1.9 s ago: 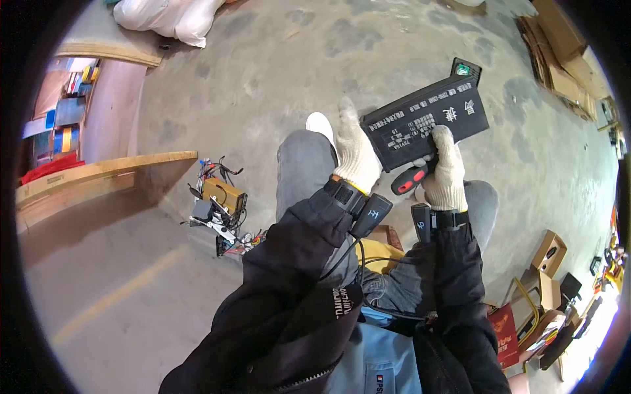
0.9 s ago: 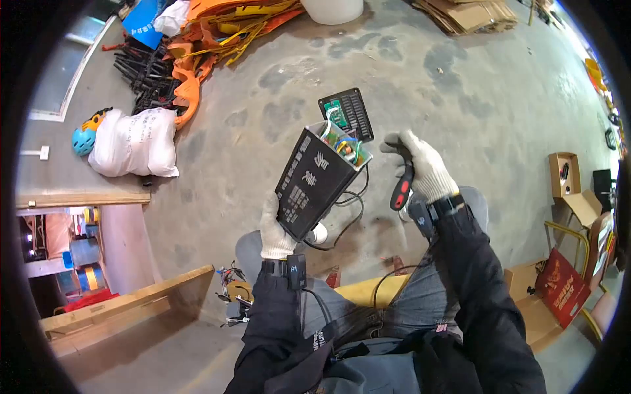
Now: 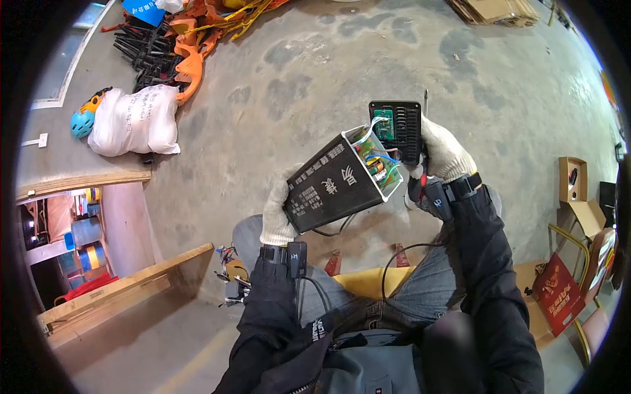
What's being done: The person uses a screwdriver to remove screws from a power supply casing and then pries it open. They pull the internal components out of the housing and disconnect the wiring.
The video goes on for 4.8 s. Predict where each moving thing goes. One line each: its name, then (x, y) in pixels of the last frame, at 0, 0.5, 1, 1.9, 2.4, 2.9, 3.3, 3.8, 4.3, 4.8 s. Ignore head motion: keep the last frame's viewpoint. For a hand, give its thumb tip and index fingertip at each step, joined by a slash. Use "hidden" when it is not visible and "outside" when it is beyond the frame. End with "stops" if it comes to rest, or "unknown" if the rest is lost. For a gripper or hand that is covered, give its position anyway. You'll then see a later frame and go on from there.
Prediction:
black power supply casing: (340, 182) (335, 178) (334, 173) (313, 179) (330, 177) (323, 176) (310, 179) (311, 180) (311, 182) (322, 174)
black vented end cover: (396, 131) (389, 138) (369, 138) (363, 151) (378, 139) (364, 143) (364, 145) (368, 148) (368, 144) (381, 131)
red and black screwdriver: (424, 158) (420, 152) (395, 136) (388, 151) (414, 140) (399, 142) (395, 150) (396, 152) (396, 149) (421, 139)
left hand: (282, 179)/(303, 169) (290, 175)/(295, 169) (287, 175)/(291, 167) (274, 176)/(286, 165) (280, 174)/(295, 163) (278, 175)/(291, 162) (268, 177)/(283, 164) (270, 176)/(286, 161) (270, 177)/(286, 162) (274, 174)/(284, 161)
right hand: (410, 111)/(390, 126) (393, 125)/(392, 141) (380, 137)/(388, 143) (374, 166)/(380, 133) (386, 134)/(385, 132) (382, 148)/(390, 149) (384, 173)/(381, 149) (386, 173)/(381, 139) (384, 173)/(381, 135) (401, 136)/(388, 132)

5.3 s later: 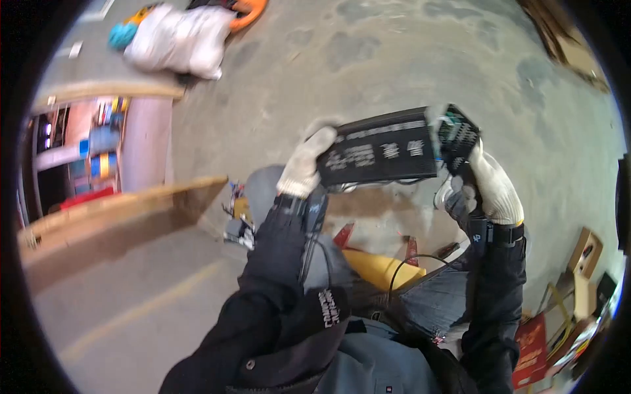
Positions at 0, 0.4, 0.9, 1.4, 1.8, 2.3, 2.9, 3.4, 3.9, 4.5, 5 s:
black power supply casing: (378, 149) (376, 162) (376, 162) (386, 162) (385, 165) (381, 162) (377, 159) (376, 158) (363, 155) (370, 160) (380, 161)
black vented end cover: (457, 136) (468, 144) (456, 151) (465, 155) (465, 155) (466, 158) (463, 131) (461, 149) (454, 128) (463, 133) (461, 143)
red and black screwdriver: (471, 182) (473, 175) (475, 166) (480, 168) (485, 173) (498, 175) (485, 159) (481, 178) (511, 150) (513, 157) (503, 154)
left hand: (328, 130)/(337, 124) (334, 136)/(340, 128) (329, 136)/(342, 132) (335, 134)/(354, 134) (337, 134)/(358, 135) (334, 133)/(352, 133) (327, 135)/(344, 131) (324, 135)/(341, 131) (310, 130)/(342, 126) (318, 134)/(345, 130) (331, 133)/(349, 131)
right hand: (467, 143)/(458, 166) (451, 158)/(449, 162) (461, 150)/(449, 121) (473, 125)/(456, 129) (474, 132)/(466, 132) (482, 162)/(467, 125) (466, 165)/(472, 137) (474, 187)/(471, 155) (483, 167)/(474, 141) (483, 172)/(472, 143) (481, 175)/(469, 158)

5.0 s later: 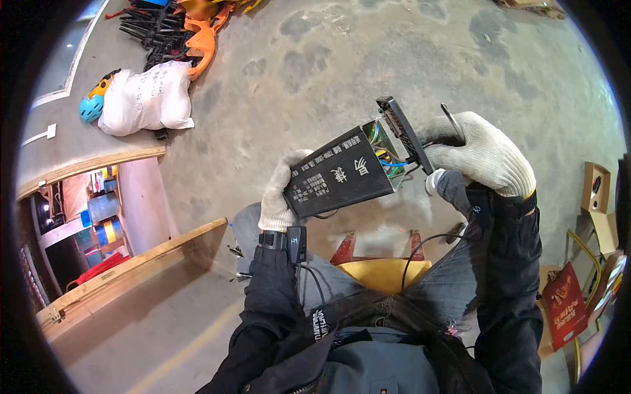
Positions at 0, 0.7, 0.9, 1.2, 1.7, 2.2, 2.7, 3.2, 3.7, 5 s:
black vented end cover: (405, 134) (402, 136) (400, 136) (399, 136) (393, 142) (386, 140) (387, 144) (386, 148) (387, 147) (403, 142)
red and black screwdriver: (456, 128) (442, 132) (443, 131) (440, 131) (428, 137) (414, 153) (409, 155) (406, 168) (407, 166) (435, 138)
right hand: (435, 160)/(420, 146) (426, 163)/(407, 143) (426, 164)/(406, 147) (424, 165)/(405, 146) (417, 162)/(400, 138) (416, 164)/(413, 152) (415, 168)/(426, 158) (417, 175)/(425, 162) (417, 174)/(426, 165) (424, 165)/(411, 151)

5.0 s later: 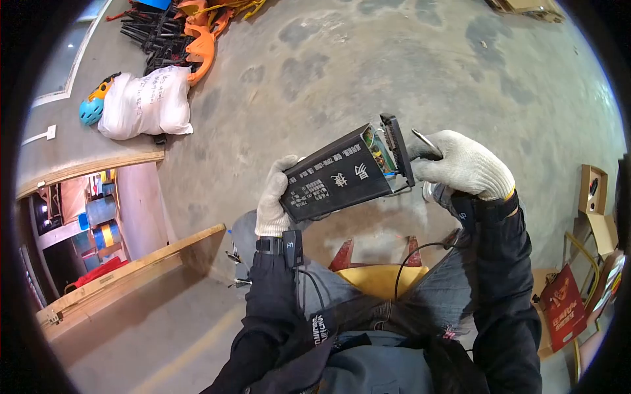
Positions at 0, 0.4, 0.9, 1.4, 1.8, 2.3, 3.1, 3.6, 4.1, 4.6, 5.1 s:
black vented end cover: (398, 150) (398, 143) (399, 142) (407, 143) (407, 145) (401, 158) (404, 148) (403, 136) (391, 122) (361, 104) (351, 99)
red and black screwdriver: (430, 146) (433, 139) (434, 136) (460, 140) (460, 139) (452, 150) (447, 142) (443, 133) (439, 129) (399, 189) (381, 192)
left hand: (282, 173)/(291, 158) (279, 174)/(290, 159) (278, 174)/(290, 159) (270, 180)/(291, 159) (270, 181)/(290, 159) (273, 182)/(292, 158) (281, 176)/(296, 158) (282, 169)/(293, 159) (284, 168)/(293, 161) (285, 171)/(301, 171) (282, 177)/(308, 173)
right hand: (419, 172)/(406, 159) (415, 168)/(405, 159) (416, 167)/(409, 157) (427, 173)/(419, 157) (432, 175)/(424, 160) (427, 186)/(414, 169) (426, 171)/(408, 157) (419, 149)/(414, 153) (407, 123)/(406, 127) (365, 154)/(381, 132) (352, 152)/(377, 113)

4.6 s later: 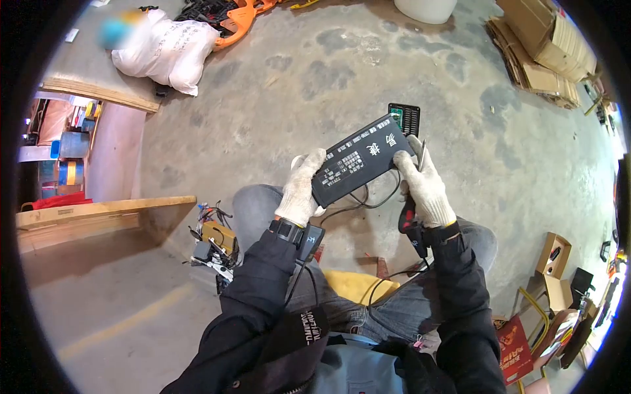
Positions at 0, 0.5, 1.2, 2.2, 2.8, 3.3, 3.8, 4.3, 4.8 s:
black power supply casing: (362, 161) (365, 161) (364, 176) (363, 186) (359, 189) (356, 183) (310, 158) (297, 155) (304, 151)
black vented end cover: (404, 118) (403, 110) (384, 122) (361, 138) (350, 132) (338, 128) (276, 133) (254, 140) (266, 139)
red and black screwdriver: (412, 195) (399, 193) (403, 196) (396, 199) (390, 199) (389, 186) (410, 187) (424, 202) (421, 212)
left hand: (316, 151)/(327, 157) (317, 153)/(338, 159) (342, 208)/(337, 166) (333, 179)/(363, 187) (351, 189)/(366, 194) (354, 192)/(363, 189) (306, 155)/(321, 155) (294, 150)/(310, 145) (294, 143)/(316, 144)
right hand: (399, 157)/(407, 147) (390, 151)/(412, 130) (398, 148)/(396, 151) (382, 155)/(379, 166) (371, 156)/(369, 151) (370, 148)/(374, 137) (406, 147)/(404, 153) (438, 166)/(431, 169) (442, 185)/(433, 187)

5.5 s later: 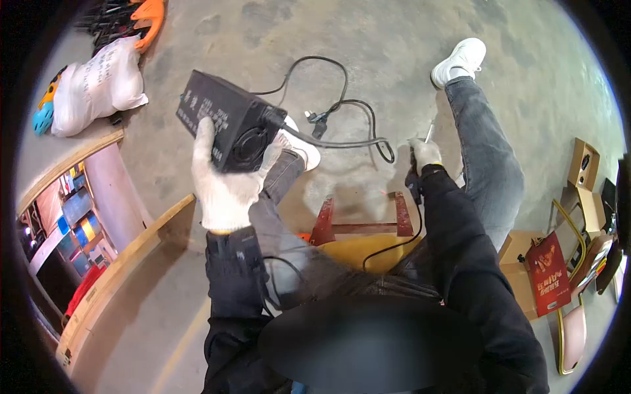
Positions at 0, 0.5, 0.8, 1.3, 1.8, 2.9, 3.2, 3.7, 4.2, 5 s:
black power supply casing: (229, 120) (234, 115) (234, 125) (235, 125) (237, 116) (254, 135) (250, 133) (249, 131) (254, 125) (261, 123)
black vented end cover: hidden hidden hidden hidden (199, 91) (209, 143) (203, 136) (198, 129) (200, 123) (206, 120)
red and black screwdriver: (424, 148) (398, 150) (394, 146) (396, 146) (402, 134) (287, 160) (283, 159) (286, 156) (291, 155) (301, 169)
left hand: (204, 119)/(233, 111) (203, 126)/(231, 116) (195, 138)/(226, 128) (198, 135)/(226, 131) (209, 125)/(241, 118) (249, 135)/(265, 127) (251, 132)/(267, 126) (252, 134)/(270, 125) (259, 131)/(276, 123) (262, 130)/(278, 124)
right hand: (411, 140)/(412, 147) (383, 150)/(386, 157) (379, 146)/(386, 157) (385, 150)/(386, 156) (386, 136)/(391, 146) (270, 188)/(275, 177) (273, 185)/(273, 177) (275, 182)/(274, 174) (271, 181)/(276, 174) (271, 182)/(294, 179)

